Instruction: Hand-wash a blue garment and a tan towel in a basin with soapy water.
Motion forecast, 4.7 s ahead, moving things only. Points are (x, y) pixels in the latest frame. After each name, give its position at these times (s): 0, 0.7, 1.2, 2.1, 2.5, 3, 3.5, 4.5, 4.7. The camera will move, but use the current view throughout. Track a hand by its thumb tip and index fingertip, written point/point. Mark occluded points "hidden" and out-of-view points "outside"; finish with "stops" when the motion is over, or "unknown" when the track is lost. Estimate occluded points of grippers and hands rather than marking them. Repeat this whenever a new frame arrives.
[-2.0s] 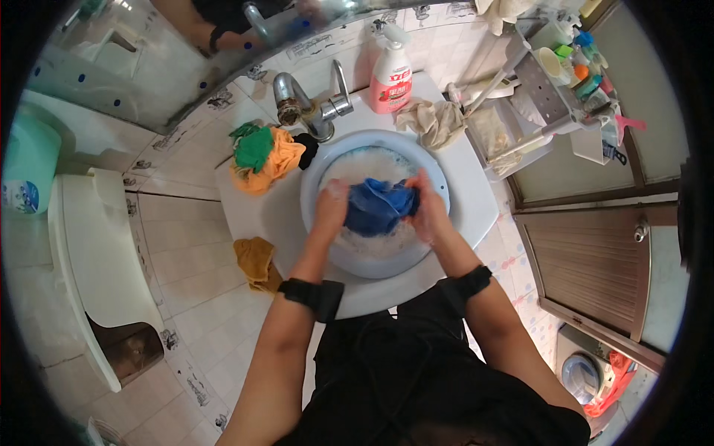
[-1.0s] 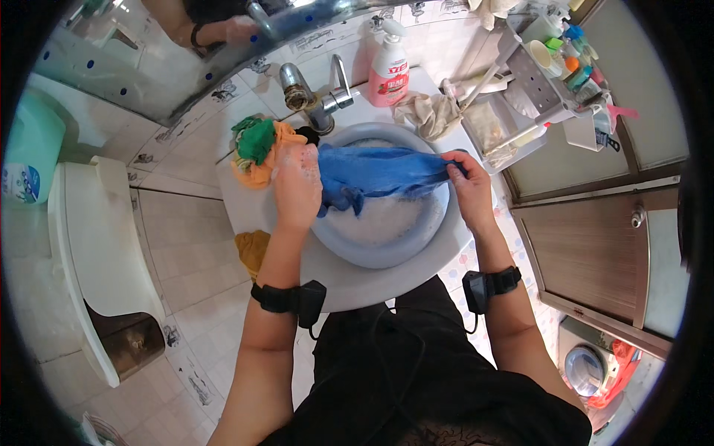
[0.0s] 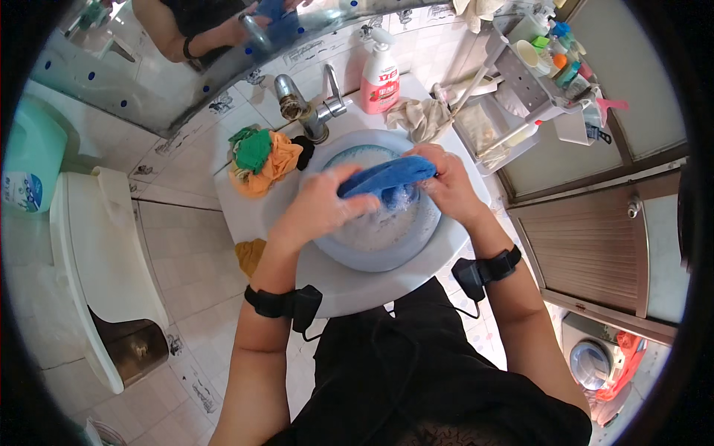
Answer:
blue garment: (388, 181) (357, 178) (393, 182) (406, 208) (399, 201) (382, 210) (380, 191) (398, 197) (391, 208)
left hand: (373, 199)/(362, 180) (338, 155)/(327, 135) (362, 205)/(356, 176) (395, 207)/(400, 181) (392, 207)/(382, 186) (357, 204)/(357, 193) (372, 185)/(367, 177) (397, 200)/(390, 181) (387, 201)/(384, 192)
right hand: (415, 180)/(408, 163) (399, 226)/(396, 205) (422, 160)/(394, 159) (400, 175)/(385, 174) (396, 185)/(383, 180) (391, 185)/(384, 190) (384, 186)/(374, 180) (390, 179)/(372, 184) (391, 178)/(375, 181)

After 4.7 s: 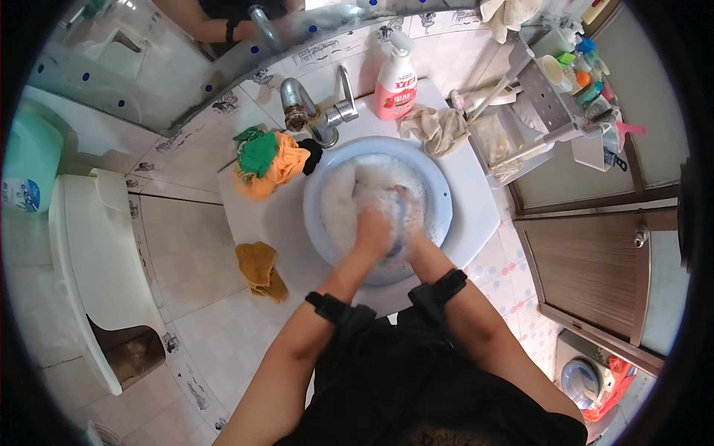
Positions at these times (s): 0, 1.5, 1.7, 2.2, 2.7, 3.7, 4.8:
blue garment: (397, 219) (383, 213) (392, 217) (391, 213) (386, 215) (386, 211) (380, 218)
left hand: (393, 212)/(391, 201) (362, 198)/(349, 180) (367, 221)/(365, 202) (394, 195)/(389, 186) (368, 209)/(364, 191) (375, 208)/(372, 198) (372, 189)/(362, 184)
right hand: (399, 188)/(383, 189) (399, 197)/(395, 196) (398, 195)/(391, 195) (400, 191)/(380, 186) (402, 194)/(401, 191) (398, 191)/(385, 190) (393, 194)/(394, 193)

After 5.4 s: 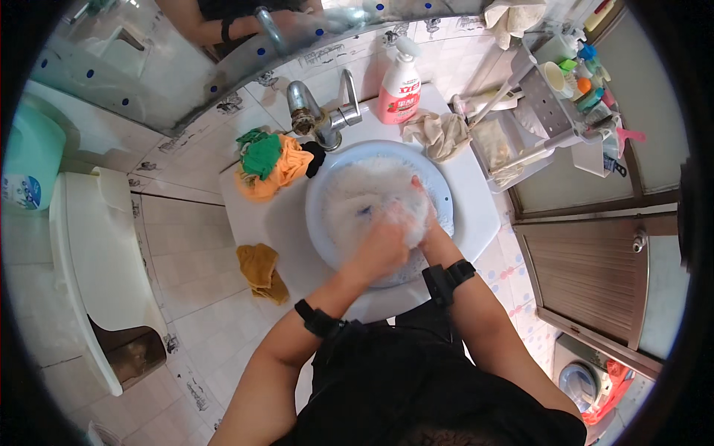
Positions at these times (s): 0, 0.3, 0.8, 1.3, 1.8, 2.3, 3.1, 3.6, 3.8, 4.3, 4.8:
blue garment: (402, 216) (392, 207) (387, 208) (369, 210) (376, 208) (398, 211) (385, 215) (392, 205) (397, 219) (382, 220) (405, 218)
left hand: (406, 238)/(412, 220) (392, 201)/(387, 191) (385, 219)/(375, 172) (359, 215)/(367, 185) (342, 206)/(329, 182) (401, 217)/(401, 193) (365, 203)/(348, 185) (387, 224)/(383, 195) (404, 240)/(402, 205) (368, 206)/(356, 192) (407, 232)/(409, 209)
right hand: (409, 183)/(384, 191) (399, 192)/(383, 187) (398, 169)/(381, 168) (384, 238)/(379, 214) (410, 195)/(412, 189) (411, 182)/(389, 194) (406, 196)/(397, 195) (411, 186)/(389, 192) (401, 184)/(381, 191) (400, 200)/(386, 197) (404, 189)/(382, 193)

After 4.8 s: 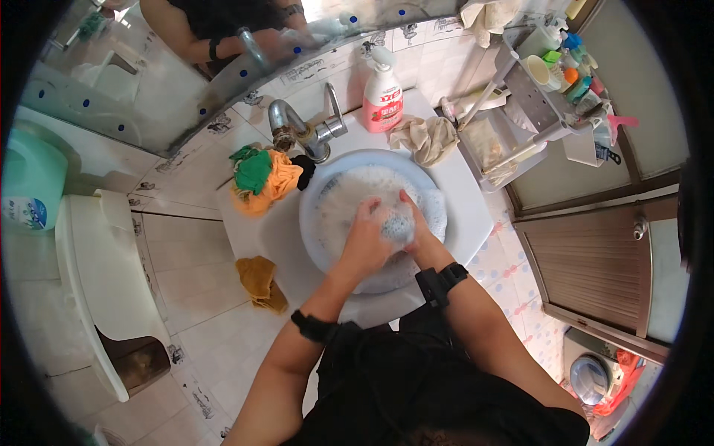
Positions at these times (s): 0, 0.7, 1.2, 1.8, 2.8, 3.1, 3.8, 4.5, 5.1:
blue garment: (395, 224) (367, 225) (382, 221) (361, 225) (385, 219) (386, 222) (378, 219) (373, 209) (372, 212)
left hand: (396, 238)/(397, 215) (348, 208)/(337, 203) (375, 229)/(371, 209) (384, 247)/(371, 217) (360, 228)/(354, 216) (399, 237)/(395, 212) (358, 214)/(348, 201) (378, 214)/(374, 200) (353, 224)/(347, 203)
right hand: (392, 195)/(372, 201) (383, 208)/(380, 203) (395, 191)/(370, 195) (370, 199)/(354, 201) (389, 207)/(389, 207) (381, 209)/(368, 202) (396, 202)/(381, 206) (369, 209)/(362, 198) (396, 200)/(389, 203)

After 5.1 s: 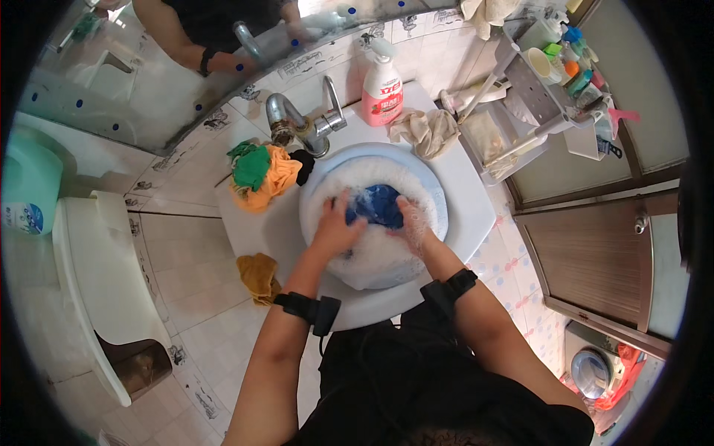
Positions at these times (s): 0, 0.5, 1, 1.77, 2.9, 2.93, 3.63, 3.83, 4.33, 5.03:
blue garment: (375, 206) (393, 220) (380, 227) (395, 223) (390, 212) (384, 208) (370, 212) (381, 208) (403, 215) (377, 211)
left hand: (356, 219)/(350, 198) (407, 229)/(402, 207) (366, 219)/(366, 207) (405, 232)/(405, 209) (394, 219)/(391, 197) (386, 213)/(381, 194) (351, 209)/(346, 190) (375, 223)/(367, 196) (417, 224)/(409, 199) (366, 233)/(365, 206)
right hand: (400, 195)/(393, 198) (395, 191)/(371, 194) (391, 206)/(378, 208) (390, 195)/(371, 197) (394, 196)/(371, 196) (392, 198)/(370, 196) (396, 214)/(396, 205) (391, 203)/(397, 193) (401, 192)/(377, 194) (387, 208)/(382, 201)

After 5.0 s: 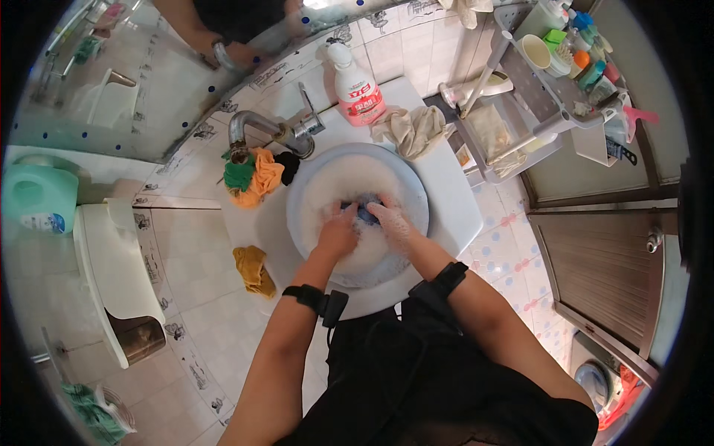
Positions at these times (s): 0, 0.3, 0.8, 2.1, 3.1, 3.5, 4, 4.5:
blue garment: (365, 209) (370, 219) (359, 209) (355, 218) (369, 216) (362, 219) (372, 216) (355, 229)
left hand: (353, 230)/(354, 204) (368, 218)/(364, 198) (366, 218)/(368, 207) (346, 199)/(349, 194) (367, 213)/(363, 197) (344, 208)/(341, 194) (362, 221)/(363, 208) (349, 201)/(345, 194)
right hand: (372, 206)/(371, 199) (377, 188)/(358, 195) (367, 194)/(355, 197) (351, 200)/(355, 188) (359, 202)/(350, 193) (372, 205)/(372, 200) (378, 187)/(359, 195) (361, 206)/(357, 200)

